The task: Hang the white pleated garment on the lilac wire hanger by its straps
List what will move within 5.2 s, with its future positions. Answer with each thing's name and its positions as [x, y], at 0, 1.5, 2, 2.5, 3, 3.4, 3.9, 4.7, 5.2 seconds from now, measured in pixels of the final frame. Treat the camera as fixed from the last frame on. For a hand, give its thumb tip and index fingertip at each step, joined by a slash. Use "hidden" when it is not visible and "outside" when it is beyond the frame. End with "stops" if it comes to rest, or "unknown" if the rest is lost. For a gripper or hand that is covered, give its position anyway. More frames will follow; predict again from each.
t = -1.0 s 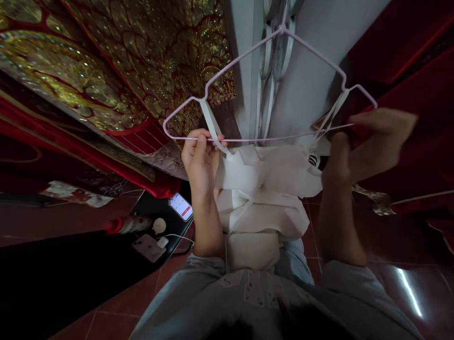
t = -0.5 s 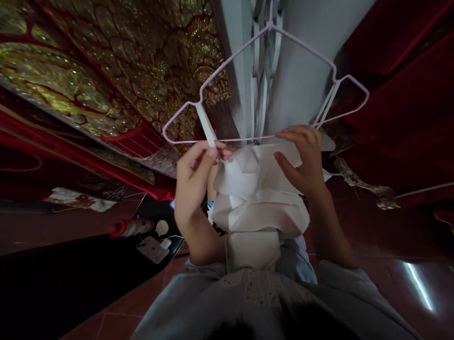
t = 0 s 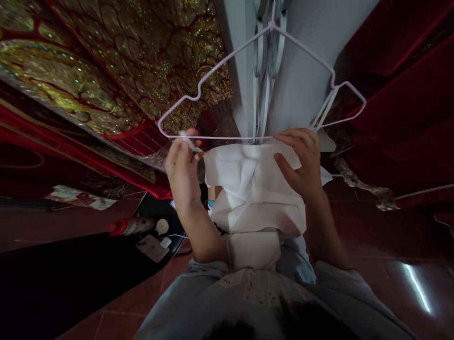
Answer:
lilac wire hanger: [267, 92] [277, 93] [278, 93] [270, 92] [276, 93] [275, 93] [271, 95] [268, 92] [272, 90]
left hand: [184, 139]/[191, 136] [159, 147]/[162, 135] [178, 111]/[186, 120] [183, 133]/[199, 140] [188, 131]/[205, 140] [199, 133]/[217, 148] [157, 134]/[161, 125] [191, 131]/[202, 144] [198, 129]/[206, 145]
right hand: [274, 157]/[270, 139] [295, 149]/[290, 137] [304, 147]/[289, 135] [370, 109]/[385, 96] [337, 112]/[359, 78] [271, 159]/[271, 138] [272, 157]/[270, 139] [325, 117]/[326, 99] [293, 145]/[301, 124]

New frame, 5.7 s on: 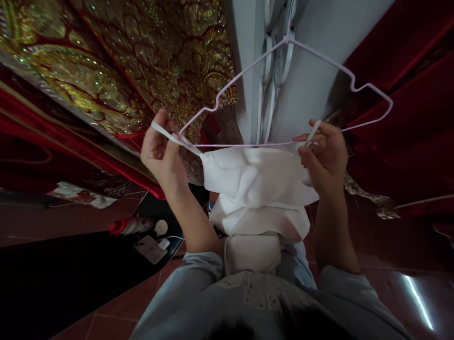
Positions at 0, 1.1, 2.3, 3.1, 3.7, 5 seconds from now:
lilac wire hanger: [285, 100] [275, 99] [278, 101] stops
left hand: [169, 130]/[160, 116] [179, 119]/[196, 138] [192, 140]/[194, 155] [161, 142]/[153, 133] [200, 132]/[205, 146] [165, 141]/[158, 134]
right hand: [297, 149]/[308, 124] [358, 115]/[375, 100] [282, 153]/[288, 153] [283, 153]/[287, 154] [324, 133]/[326, 122] [293, 155]/[307, 127]

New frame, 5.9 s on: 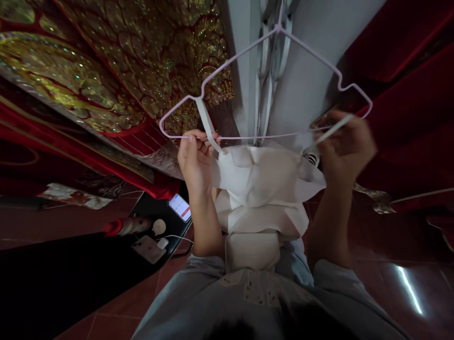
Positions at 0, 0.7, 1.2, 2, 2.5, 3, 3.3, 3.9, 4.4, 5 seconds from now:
left hand: [190, 131]/[203, 140] [193, 128]/[205, 145] [218, 143]/[223, 146] [187, 134]/[198, 140] [183, 132]/[196, 146] [194, 134]/[203, 145] [197, 139]/[203, 142] [180, 125]/[167, 111] [194, 107]/[187, 88] [188, 127]/[198, 142]
right hand: [314, 136]/[332, 119] [334, 130]/[359, 104] [271, 160]/[270, 151] [274, 161]/[277, 150] [344, 110]/[350, 85] [316, 150]/[307, 131] [297, 145]/[297, 131] [293, 145]/[308, 124] [286, 149]/[299, 136] [366, 116]/[375, 109]

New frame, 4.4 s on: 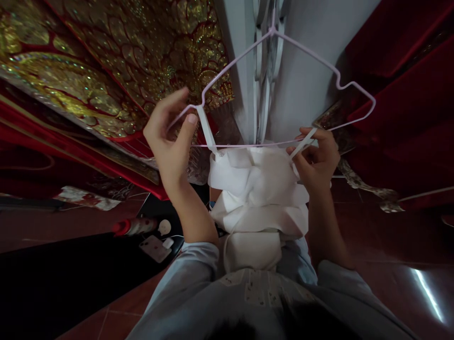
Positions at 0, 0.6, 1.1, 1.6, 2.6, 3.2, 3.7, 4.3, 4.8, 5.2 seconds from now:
left hand: [192, 111]/[186, 93] [188, 130]/[198, 143] [192, 134]/[202, 147] [211, 143]/[220, 149] [189, 135]/[198, 143] [185, 137]/[198, 146] [193, 137]/[204, 145] [175, 122]/[168, 116] [163, 123]/[180, 137] [170, 132]/[188, 143]
right hand: [285, 149]/[298, 135] [365, 112]/[374, 105] [325, 128]/[336, 107] [268, 158]/[267, 142] [292, 152]/[304, 131] [330, 111]/[333, 92] [323, 130]/[332, 114] [281, 166]/[285, 135] [276, 171]/[279, 139] [353, 129]/[377, 115]

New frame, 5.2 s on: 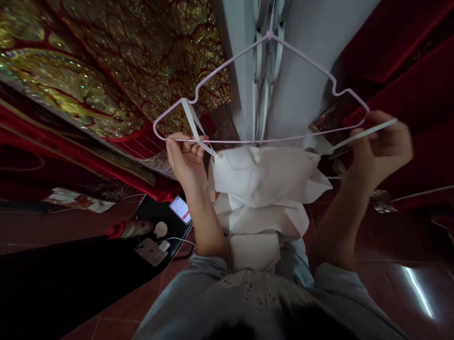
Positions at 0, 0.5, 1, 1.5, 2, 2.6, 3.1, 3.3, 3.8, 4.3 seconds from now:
left hand: [169, 132]/[186, 143] [172, 133]/[189, 145] [206, 141]/[219, 152] [148, 103]/[173, 101] [195, 134]/[206, 144] [188, 133]/[202, 145] [188, 131]/[202, 146] [188, 132]/[202, 146] [192, 131]/[206, 145] [164, 143]/[160, 139]
right hand: [348, 132]/[371, 119] [325, 111]/[356, 82] [260, 160]/[260, 145] [260, 159]/[259, 145] [267, 161]/[271, 143] [300, 144]/[299, 153] [331, 141]/[318, 148] [338, 131]/[326, 138] [342, 154]/[354, 135] [283, 156]/[287, 137]

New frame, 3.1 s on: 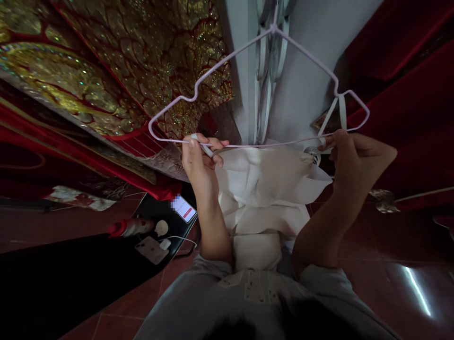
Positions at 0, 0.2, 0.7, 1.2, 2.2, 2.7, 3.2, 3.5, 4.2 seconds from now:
left hand: [190, 129]/[204, 145] [191, 130]/[204, 144] [194, 129]/[208, 143] [166, 141]/[162, 137] [193, 127]/[203, 139] [193, 125]/[205, 142] [197, 132]/[207, 142] [197, 132]/[207, 142] [210, 151]/[224, 154]
right hand: [337, 140]/[323, 148] [345, 130]/[332, 138] [348, 154]/[361, 134] [287, 156]/[291, 136] [297, 150]/[294, 136] [338, 118]/[351, 104] [337, 121]/[360, 96] [328, 127]/[351, 99] [276, 155]/[277, 141]

